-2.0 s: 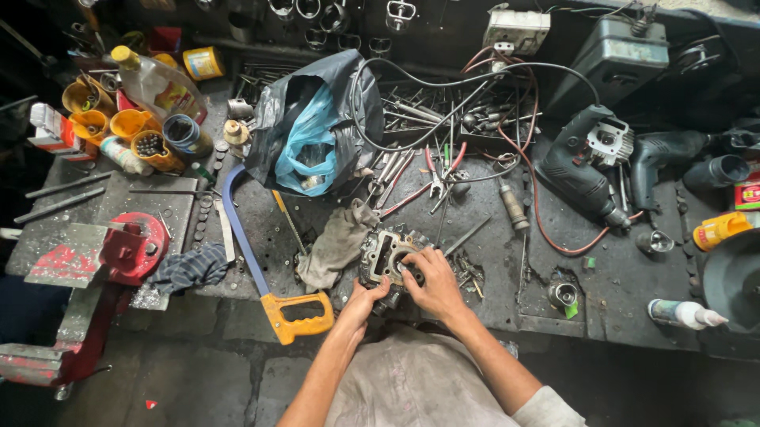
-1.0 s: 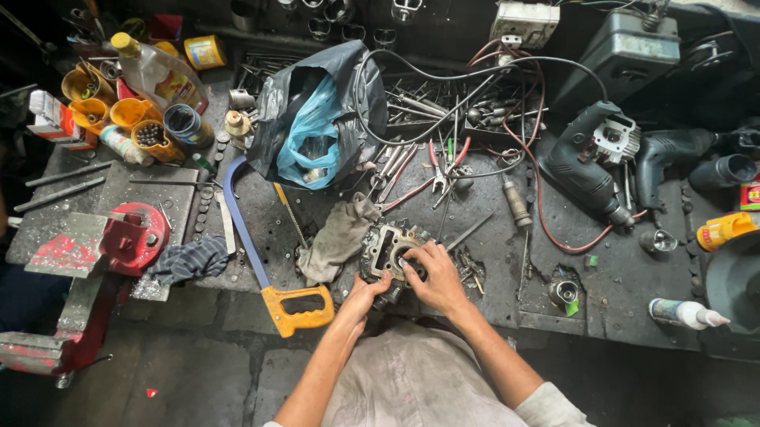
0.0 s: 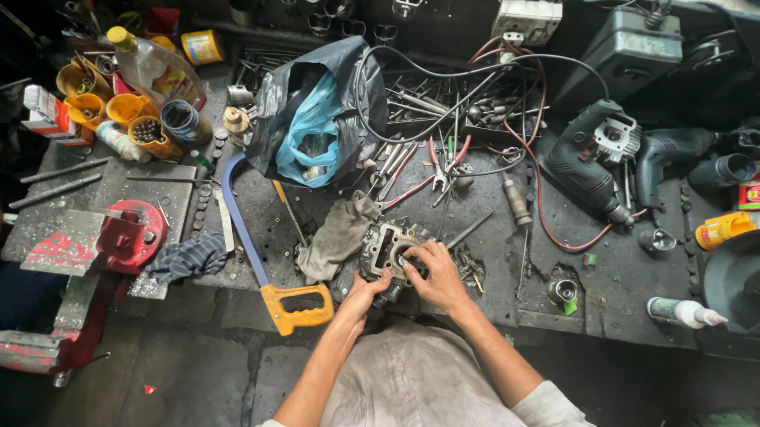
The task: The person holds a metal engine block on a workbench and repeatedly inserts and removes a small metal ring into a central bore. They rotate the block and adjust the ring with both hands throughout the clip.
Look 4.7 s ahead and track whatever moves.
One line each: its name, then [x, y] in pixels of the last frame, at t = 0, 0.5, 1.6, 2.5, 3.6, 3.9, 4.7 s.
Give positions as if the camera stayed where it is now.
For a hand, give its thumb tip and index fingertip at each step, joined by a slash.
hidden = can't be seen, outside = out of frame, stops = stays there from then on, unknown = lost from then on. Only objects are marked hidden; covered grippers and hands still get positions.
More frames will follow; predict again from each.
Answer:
small metal valve with thin stem: [403, 259] [405, 257] [429, 238] [412, 248] [411, 254] [412, 257] [406, 263]
right hand: [406, 267]/[408, 255] [408, 263]/[411, 252] [432, 238]/[443, 233] [413, 251]/[421, 246] [413, 258]/[419, 251] [418, 268]/[419, 257] [406, 272]/[410, 258]

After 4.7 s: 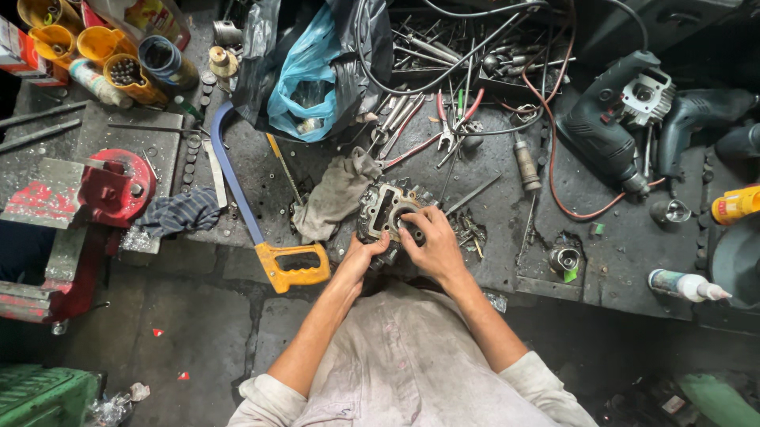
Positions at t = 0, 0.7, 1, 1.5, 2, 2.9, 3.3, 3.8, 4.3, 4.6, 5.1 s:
small metal valve with thin stem: [403, 222] [401, 223] [401, 222] [424, 218] [400, 224] [400, 224] [400, 225] [400, 224] [400, 225] [402, 223] [443, 199]
right hand: [402, 231]/[407, 217] [403, 230]/[408, 218] [402, 229]/[408, 218] [426, 216]/[423, 217] [403, 230]/[406, 215] [401, 231]/[405, 217] [402, 231]/[405, 217] [401, 230]/[405, 218] [402, 231]/[404, 217] [398, 232]/[404, 217] [453, 193]/[454, 176]

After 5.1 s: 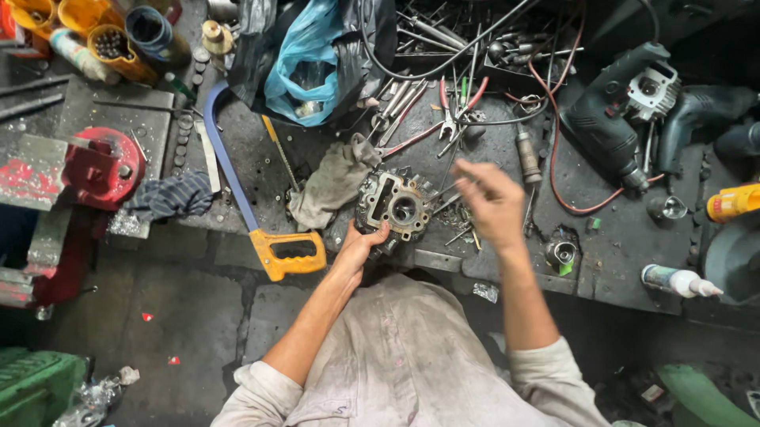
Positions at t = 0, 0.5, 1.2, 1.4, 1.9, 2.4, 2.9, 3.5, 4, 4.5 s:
small metal valve with thin stem: [449, 187] [414, 200] [413, 202] [412, 202] [413, 206] [409, 211] [414, 209] [405, 218] stops
left hand: [391, 225]/[385, 210] [390, 223]/[376, 211] [389, 225]/[371, 213] [389, 226]/[372, 214] [392, 228]/[384, 215] [389, 227]/[375, 215] stops
right hand: [460, 182]/[462, 163] [413, 198]/[419, 197] [412, 199]/[419, 196] [414, 199]/[420, 196] [414, 201]/[421, 198] [415, 217]/[417, 208] [420, 227]/[418, 208] [413, 234]/[407, 218] [405, 228]/[411, 212] [408, 226]/[412, 212]

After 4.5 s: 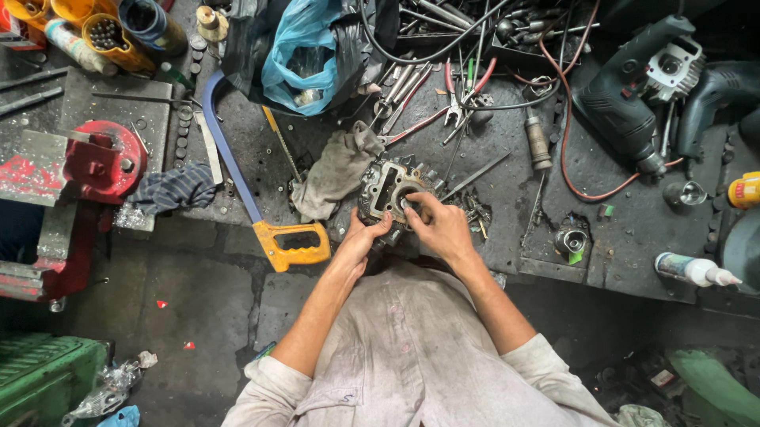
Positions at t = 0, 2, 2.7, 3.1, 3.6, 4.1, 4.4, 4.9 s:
metal engine block (cylinder head): [395, 193] [397, 194] [410, 200] stops
small metal valve with thin stem: [404, 203] [699, 119] [418, 201] [465, 190] [472, 197] [498, 212] [482, 212] [459, 184]
left hand: [391, 214]/[371, 200] [390, 214]/[375, 199] [421, 220]/[424, 221] [418, 198]/[427, 207] [192, 111]/[183, 112] [155, 107]/[140, 104] [208, 95]/[177, 86] [387, 250]/[375, 237]
right hand: [408, 211]/[411, 197] [647, 126]/[645, 124] [429, 198]/[424, 185] [478, 186]/[488, 166] [483, 181]/[488, 172] [515, 203]/[517, 190] [499, 202]/[505, 196] [461, 167]/[457, 163]

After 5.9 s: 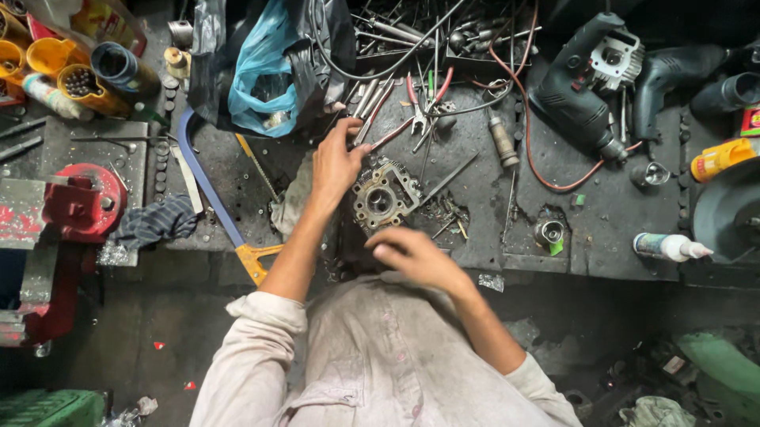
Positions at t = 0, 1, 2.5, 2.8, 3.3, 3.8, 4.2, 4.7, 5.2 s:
metal engine block (cylinder head): [384, 197] [372, 196] [371, 187] stops
small metal valve with thin stem: hidden [387, 190] [371, 196] [368, 196] [368, 194] [369, 196] [368, 193] [369, 191] [529, 100]
left hand: [369, 147]/[357, 128] [356, 213]/[340, 167] [359, 210]/[345, 199] [359, 211]/[345, 200] [359, 211]/[345, 199] [360, 211]/[345, 200] [359, 209]/[345, 198] [360, 211]/[344, 195] [351, 214]/[331, 200]
right hand: [380, 251]/[372, 240] [393, 185]/[406, 184] [373, 206]/[372, 194] [372, 205]/[372, 189] [371, 201]/[373, 188] [372, 201]/[372, 189] [372, 200]/[373, 188] [369, 200]/[373, 186] [535, 101]/[536, 100]

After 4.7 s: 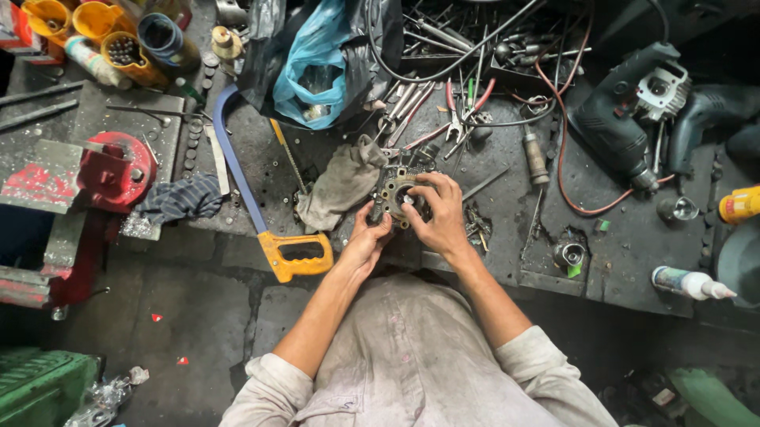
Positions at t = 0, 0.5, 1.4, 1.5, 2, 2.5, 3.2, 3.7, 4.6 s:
metal engine block (cylinder head): [406, 198] [422, 200] [422, 200] [422, 200] [422, 200] [422, 200] [418, 206] stops
small metal valve with thin stem: [407, 199] [600, 133] hidden hidden hidden [427, 240] [443, 187] [419, 194] [409, 207]
grey cloth rag: [341, 184] [341, 184] [381, 211] [377, 207] [401, 231] [363, 195] [320, 177] stops
left hand: [392, 217]/[375, 198] [383, 220]/[363, 203] [379, 226]/[366, 208] [371, 219]/[364, 206] [397, 235]/[374, 215] [336, 181]/[344, 171] [390, 222]/[369, 210] [391, 223]/[386, 214] [391, 223]/[386, 214]
right hand: [406, 208]/[412, 195] [608, 134]/[607, 132] [405, 224]/[391, 221] [403, 224]/[389, 223] [416, 244]/[411, 244] [441, 257]/[448, 248] [438, 190]/[446, 170] [416, 194]/[427, 187] [411, 217]/[415, 200]

